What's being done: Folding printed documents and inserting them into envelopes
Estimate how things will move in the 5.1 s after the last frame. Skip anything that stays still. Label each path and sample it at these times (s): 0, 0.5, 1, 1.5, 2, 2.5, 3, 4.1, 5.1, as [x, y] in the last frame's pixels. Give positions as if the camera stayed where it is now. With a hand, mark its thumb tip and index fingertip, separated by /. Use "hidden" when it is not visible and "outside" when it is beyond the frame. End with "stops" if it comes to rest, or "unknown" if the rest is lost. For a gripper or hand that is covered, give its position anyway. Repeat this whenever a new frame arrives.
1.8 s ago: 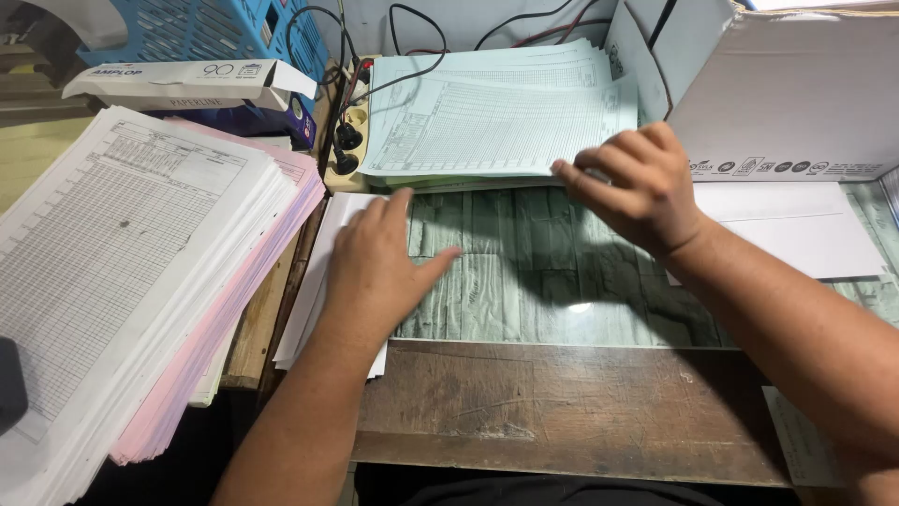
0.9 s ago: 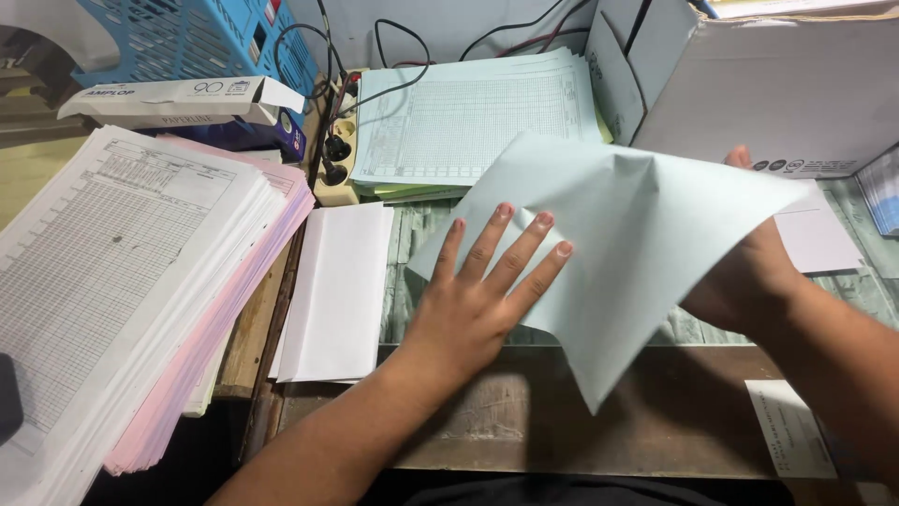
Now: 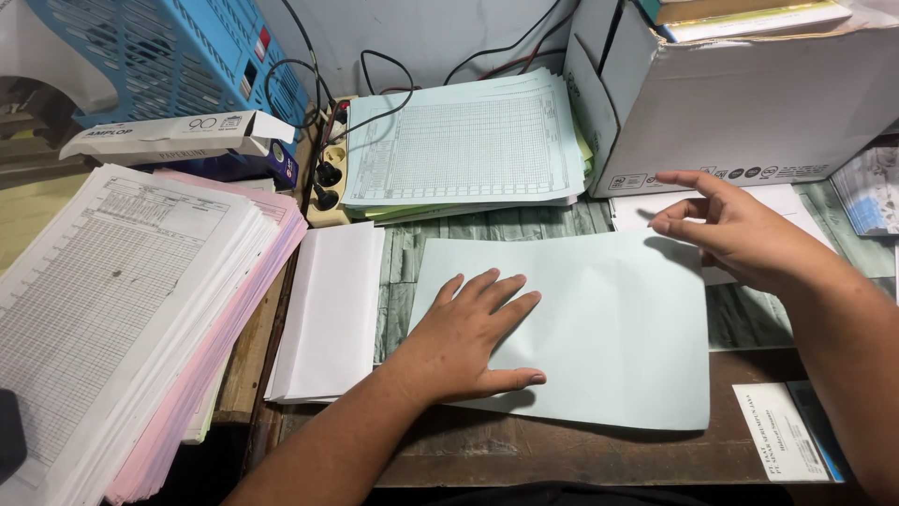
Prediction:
light green printed sheet: [559, 326] [517, 331] [525, 335] [518, 334] [505, 330] stops
left hand: [540, 380]/[536, 296] [530, 362]/[509, 284] [524, 369]/[521, 287] [506, 347]/[506, 278] [501, 349]/[491, 278] [534, 371]/[512, 282] [534, 373]/[513, 275] [534, 372]/[514, 273] [534, 368]/[507, 256]
right hand: [657, 221]/[652, 180] [639, 254]/[641, 180] [617, 269]/[631, 214] [593, 325]/[569, 283] [558, 321]/[555, 277] [546, 321]/[551, 264] outside/[584, 388] [570, 333]/[572, 287] [565, 330]/[573, 252]

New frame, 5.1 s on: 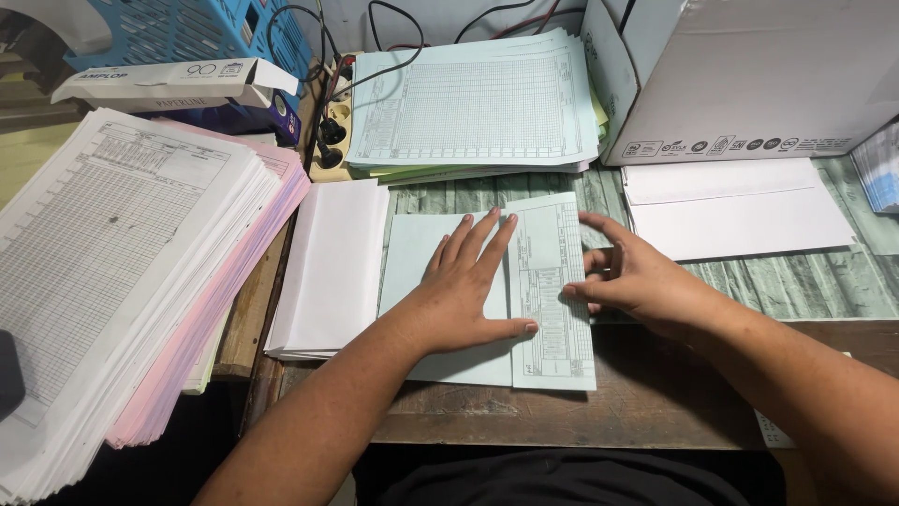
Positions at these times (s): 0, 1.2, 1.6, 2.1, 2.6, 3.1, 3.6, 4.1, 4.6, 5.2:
light green printed sheet: [506, 295] [545, 282] [538, 279] [518, 276] [517, 276] [514, 275] [530, 292] [531, 288] [581, 264] [543, 292]
left hand: [537, 332]/[514, 218] [522, 329]/[536, 271] [507, 307]/[515, 257] [520, 307]/[516, 247] [525, 322]/[512, 249] [531, 355]/[512, 241] [538, 368]/[520, 261] [537, 357]/[517, 222] [454, 210]/[488, 223] [493, 241]/[509, 240]
right hand: [569, 296]/[581, 219] [592, 285]/[596, 215] [570, 290]/[565, 269] [541, 315]/[529, 263] [545, 304]/[559, 232] [589, 411]/[563, 291] [548, 299]/[544, 232] [565, 284]/[577, 203] [598, 265]/[609, 253] [593, 300]/[542, 290]

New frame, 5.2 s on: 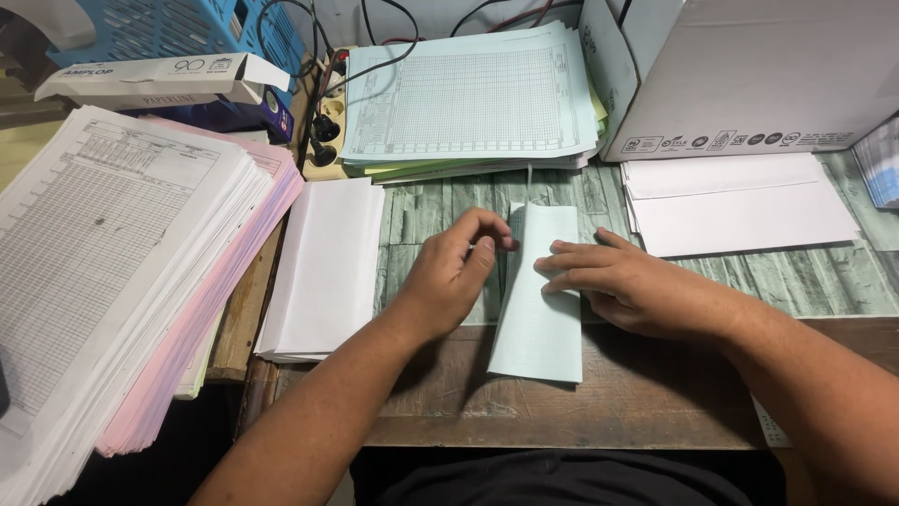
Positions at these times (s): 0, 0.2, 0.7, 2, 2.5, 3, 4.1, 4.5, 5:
light green printed sheet: [542, 291] [542, 289] [542, 292] [545, 306] [543, 294] [542, 300] [544, 304] [548, 306] [568, 346]
white envelope: [739, 202] [739, 202] [739, 202] [739, 202] [739, 202] [739, 202] [736, 208] [729, 212] [593, 276]
left hand: [491, 240]/[508, 238] [514, 280]/[530, 258] [530, 339]/[526, 264] [537, 415]/[527, 245] [534, 407]/[522, 233] [538, 382]/[535, 248] [537, 342]/[531, 251] [539, 336]/[537, 254] [559, 349]/[546, 255]
right hand: [593, 298]/[541, 289] [589, 300]/[543, 296] [591, 258]/[577, 245] [549, 316]/[534, 238] [567, 290]/[583, 190] [600, 251]/[592, 226] [692, 272]/[661, 177] [713, 227]/[673, 189] [594, 285]/[564, 221]

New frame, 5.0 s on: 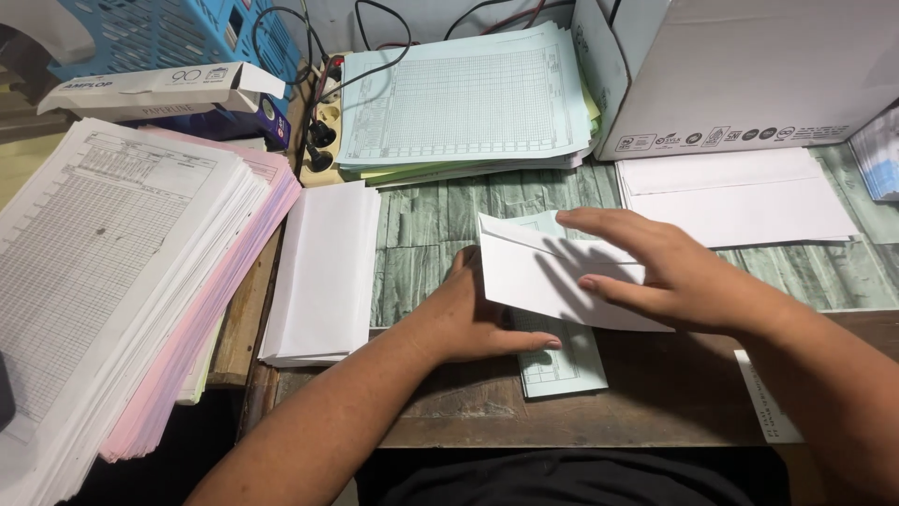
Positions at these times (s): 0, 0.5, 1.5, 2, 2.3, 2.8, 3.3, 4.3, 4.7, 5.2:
light green printed sheet: [558, 344] [558, 363] [523, 392] [523, 392] [523, 392] [523, 392] [523, 392] [523, 392] [530, 332] [538, 360]
white envelope: [583, 274] [565, 277] [536, 245] [532, 267] [536, 268] [531, 258] [513, 254] [478, 220] stops
left hand: [554, 348]/[541, 255] [550, 337]/[534, 298] [501, 238]/[482, 193] [560, 325]/[478, 184] [528, 307]/[477, 179] [505, 289]/[481, 180] [502, 276]/[467, 181] [468, 241]/[419, 170] [468, 238]/[419, 165] [473, 246]/[426, 168]
right hand: [587, 283]/[556, 221] [570, 290]/[572, 212] [589, 252]/[568, 225] [541, 290]/[539, 286] [543, 285]/[536, 279] [553, 272]/[547, 243] [678, 207]/[666, 182] [575, 277]/[556, 258] [570, 337]/[519, 300] [583, 382]/[541, 311]

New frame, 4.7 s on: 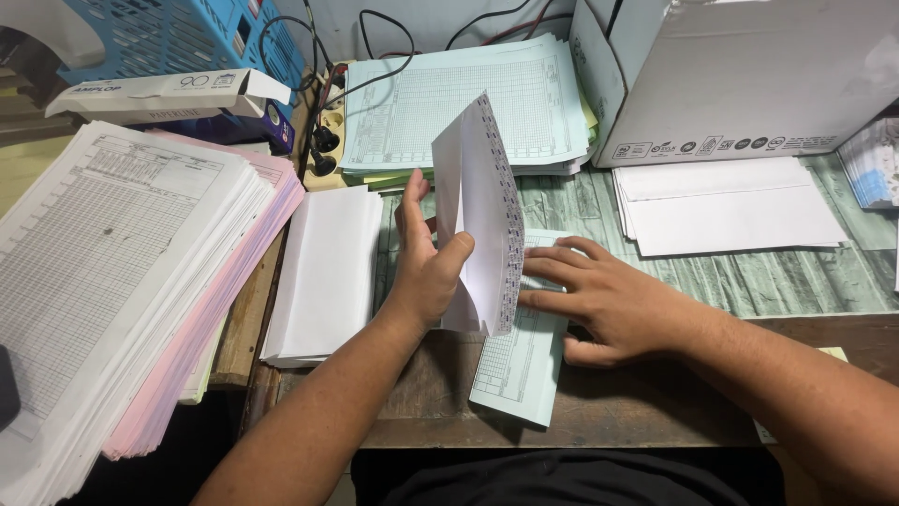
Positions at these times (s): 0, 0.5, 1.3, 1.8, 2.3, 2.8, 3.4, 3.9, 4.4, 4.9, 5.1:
light green printed sheet: [528, 330] [535, 360] [621, 240] [604, 234] [632, 233] [568, 239] [558, 251] [558, 248] [569, 264] [567, 276] [568, 280]
white envelope: [478, 225] [480, 230] [480, 238] [483, 240] [485, 241] [477, 237] [479, 239] [483, 235] [498, 238] [506, 240] [506, 241]
left hand: [466, 242]/[418, 171] [472, 249]/[426, 173] [495, 257]/[416, 182] [496, 260]/[421, 181] [497, 262]/[421, 181] [495, 268]/[421, 177] [500, 274]/[424, 176] [502, 281]/[430, 176] [509, 287]/[451, 170] stops
right hand: [566, 339]/[516, 303] [579, 384]/[537, 314] [705, 298]/[549, 238] [677, 215]/[552, 203] [660, 236]/[576, 185] [582, 235]/[562, 221] [561, 268]/[560, 234] [570, 249]/[555, 255] [585, 235]/[588, 193] [582, 236]/[576, 191] [587, 236]/[575, 192]

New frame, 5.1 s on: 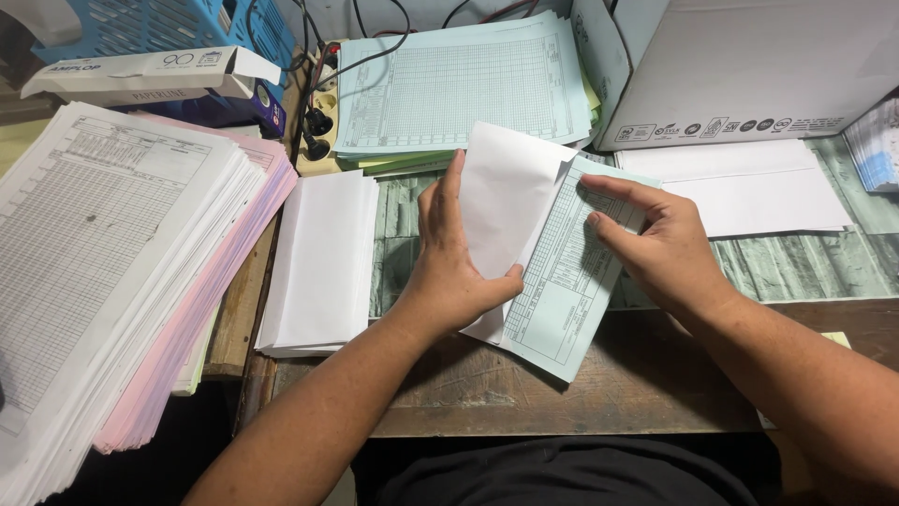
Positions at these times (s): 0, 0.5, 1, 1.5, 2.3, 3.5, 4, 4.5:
light green printed sheet: [576, 264] [575, 265] [557, 240] [562, 233] hidden hidden hidden hidden
white envelope: [507, 226] [513, 237] [490, 236] [494, 235] [522, 255] [504, 250] [554, 240] [556, 263]
left hand: [512, 278]/[456, 155] [535, 287]/[466, 158] [479, 219]/[440, 163] [488, 222]/[452, 167] [537, 275]/[489, 181] [521, 246]/[467, 168] [390, 216]/[302, 184] [385, 241]/[322, 220]
right hand: [590, 221]/[578, 175] [583, 218]/[579, 171] [593, 236]/[621, 142] [581, 229]/[593, 176] [562, 252]/[557, 204] [572, 247]/[536, 230] [587, 228]/[574, 210] [579, 241]/[562, 234]

